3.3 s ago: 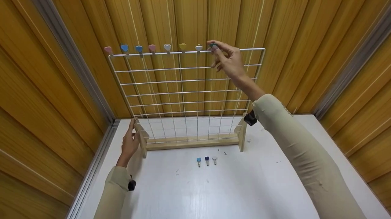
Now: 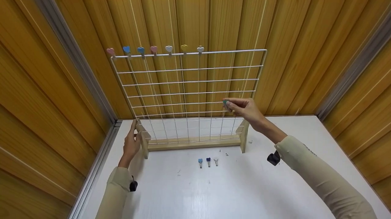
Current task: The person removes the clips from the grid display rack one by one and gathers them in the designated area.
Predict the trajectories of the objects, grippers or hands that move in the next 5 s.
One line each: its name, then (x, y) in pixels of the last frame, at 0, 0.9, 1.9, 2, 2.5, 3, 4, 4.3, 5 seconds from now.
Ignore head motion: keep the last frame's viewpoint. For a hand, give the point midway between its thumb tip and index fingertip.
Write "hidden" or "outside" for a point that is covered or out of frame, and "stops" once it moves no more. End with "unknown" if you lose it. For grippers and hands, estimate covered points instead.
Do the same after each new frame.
green heart clip: (226, 105) (229, 135) (227, 158) (226, 158) (224, 160) stops
right hand: (229, 104) (231, 136) (230, 159) (229, 160) (226, 161) (226, 160) (227, 129) (220, 100) (206, 48)

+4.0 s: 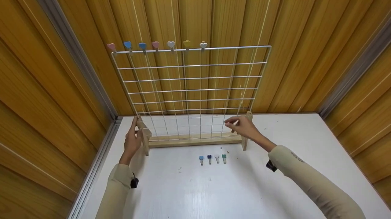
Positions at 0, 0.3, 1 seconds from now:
right hand: (229, 126) (222, 98) (209, 43)

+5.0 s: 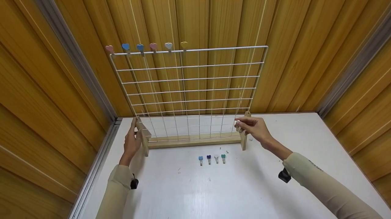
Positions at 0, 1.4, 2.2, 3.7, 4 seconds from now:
white heart clip: (238, 124) (232, 159) stops
right hand: (240, 125) (235, 158) (233, 157) (224, 114) (213, 94)

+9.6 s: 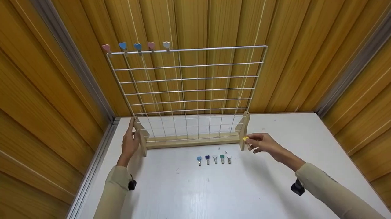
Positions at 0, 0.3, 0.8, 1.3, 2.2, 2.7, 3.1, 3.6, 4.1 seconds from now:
yellow heart clip: (246, 140) (249, 145) (251, 150) (249, 156) (239, 159) stops
right hand: (248, 142) (251, 146) (253, 152) (251, 158) (242, 160) (239, 158) (239, 157) (239, 144) (221, 108)

